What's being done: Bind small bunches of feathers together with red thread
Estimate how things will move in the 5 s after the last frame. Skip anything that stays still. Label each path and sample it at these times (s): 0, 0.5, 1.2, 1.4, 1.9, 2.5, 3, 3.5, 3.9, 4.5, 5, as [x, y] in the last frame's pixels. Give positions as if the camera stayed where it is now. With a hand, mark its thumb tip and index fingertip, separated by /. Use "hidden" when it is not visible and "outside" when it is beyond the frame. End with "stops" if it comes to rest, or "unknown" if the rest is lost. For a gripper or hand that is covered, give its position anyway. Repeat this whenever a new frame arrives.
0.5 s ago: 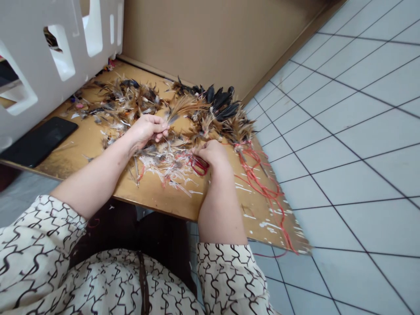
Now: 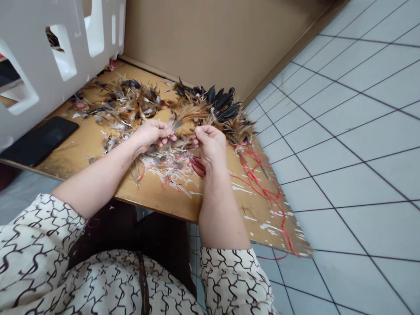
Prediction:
small bunch of brown feathers: [184, 116] [186, 123] [183, 114] [184, 117] [186, 120] [191, 128] [195, 128] [193, 130] [181, 115] stops
left hand: [176, 134]/[171, 135] [178, 138]/[174, 140] [174, 130]/[170, 135] [177, 134]/[171, 136] [178, 137]/[173, 139] [179, 140]/[175, 144] [185, 136]/[176, 143] [175, 143]/[175, 146] [170, 131]/[169, 133] [165, 128]/[163, 129] [169, 128]/[168, 130]
right hand: [193, 125]/[197, 132] [189, 122]/[190, 131] [171, 128]/[177, 133] [169, 130]/[176, 135] [172, 130]/[180, 135] [174, 131]/[177, 139] [175, 128]/[179, 137] [184, 123]/[189, 137] [200, 123]/[202, 131] [186, 152]/[185, 149] [186, 144]/[187, 148]

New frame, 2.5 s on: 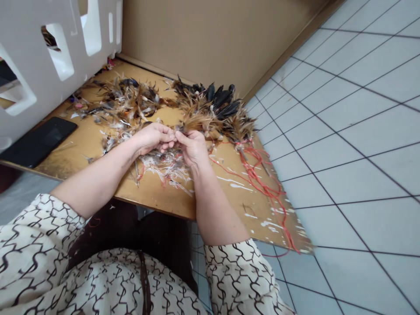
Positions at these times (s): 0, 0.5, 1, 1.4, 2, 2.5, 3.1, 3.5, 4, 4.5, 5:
small bunch of brown feathers: [190, 126] [194, 126] [192, 129] [179, 114] [175, 111] [178, 110] [178, 104] [182, 109] [174, 98] [160, 86] [185, 111]
short piece of red thread: hidden hidden hidden hidden hidden hidden [175, 126] [172, 133] [163, 139] [168, 135] [173, 130]
left hand: [178, 139]/[174, 142] [183, 135]/[175, 141] [174, 141]/[174, 144] [169, 129]/[167, 131] [163, 126]/[162, 128] [168, 126]/[166, 128] [172, 122]/[167, 125] [176, 125]/[168, 130] [169, 122]/[166, 123] [156, 112]/[154, 112] [172, 132]/[170, 134]
right hand: [172, 129]/[176, 137] [174, 126]/[178, 135] [182, 122]/[188, 135] [199, 120]/[201, 129] [185, 151]/[184, 148] [185, 143]/[186, 146] [179, 130]/[175, 133] [177, 134]/[173, 137] [169, 137]/[163, 139] [177, 137]/[178, 143] [173, 129]/[174, 134]

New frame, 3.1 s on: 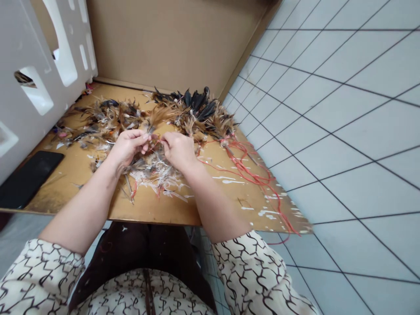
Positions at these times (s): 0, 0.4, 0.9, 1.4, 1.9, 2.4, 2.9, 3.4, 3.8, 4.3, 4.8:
small bunch of brown feathers: [156, 120] [161, 124] [151, 115] [136, 107] [164, 125] [162, 126] [161, 126] [159, 127] [165, 132] [161, 142] [173, 165]
short piece of red thread: [158, 139] [157, 146] [150, 153] [153, 149] [157, 144] [156, 146] [160, 146] [159, 146] [157, 146] [154, 149] [162, 156]
left hand: [153, 137]/[150, 140] [158, 139]/[151, 145] [151, 137]/[148, 139] [138, 130]/[135, 131] [156, 146]/[154, 148] [155, 144]/[153, 145] [156, 145]/[153, 147] [155, 143]/[153, 145] [160, 144]/[155, 148] [155, 147]/[154, 152] [159, 160]/[159, 164]
right hand: [163, 142]/[160, 145] [162, 145]/[159, 149] [154, 151]/[150, 153] [161, 149]/[164, 154] [155, 143]/[158, 147] [151, 152]/[157, 145] [164, 135]/[167, 146] [168, 136]/[173, 144] [168, 134]/[171, 144] [160, 139]/[161, 149] [163, 146]/[168, 153]

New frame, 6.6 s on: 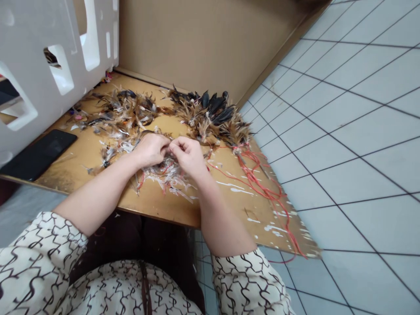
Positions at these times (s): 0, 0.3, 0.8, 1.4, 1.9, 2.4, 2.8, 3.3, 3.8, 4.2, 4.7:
small bunch of brown feathers: [169, 150] [190, 158] [185, 134] [174, 142] [176, 143] [175, 138] [169, 141] [165, 144] [163, 149] [163, 152] [161, 155]
short piece of red thread: [173, 146] [175, 150] [166, 143] [173, 141] [176, 142] [176, 142] hidden hidden hidden hidden [165, 151]
left hand: [165, 149]/[164, 154] [174, 156]/[171, 158] [169, 139]/[166, 143] [172, 145]/[174, 146] [178, 144]/[177, 147] [174, 143]/[174, 147] [168, 153]/[170, 158] [163, 152]/[163, 155] [166, 150]/[164, 151] stops
right hand: [170, 147]/[171, 153] [179, 141]/[182, 146] [170, 138]/[171, 144] [178, 131]/[180, 140] [183, 130]/[186, 139] [179, 132]/[182, 141] [170, 141]/[175, 149] [167, 151]/[170, 154] [164, 157]/[166, 153] [164, 157]/[167, 154] [163, 154]/[168, 151]

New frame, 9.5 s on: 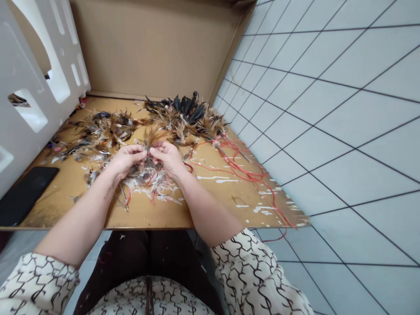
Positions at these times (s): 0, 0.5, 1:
small bunch of brown feathers: [150, 140] [145, 135] [163, 127]
left hand: [153, 154]/[146, 155] [152, 150]/[145, 151] [149, 146]/[146, 147]
right hand: [147, 149]/[152, 148] [145, 152]/[150, 158] [160, 141]/[164, 145]

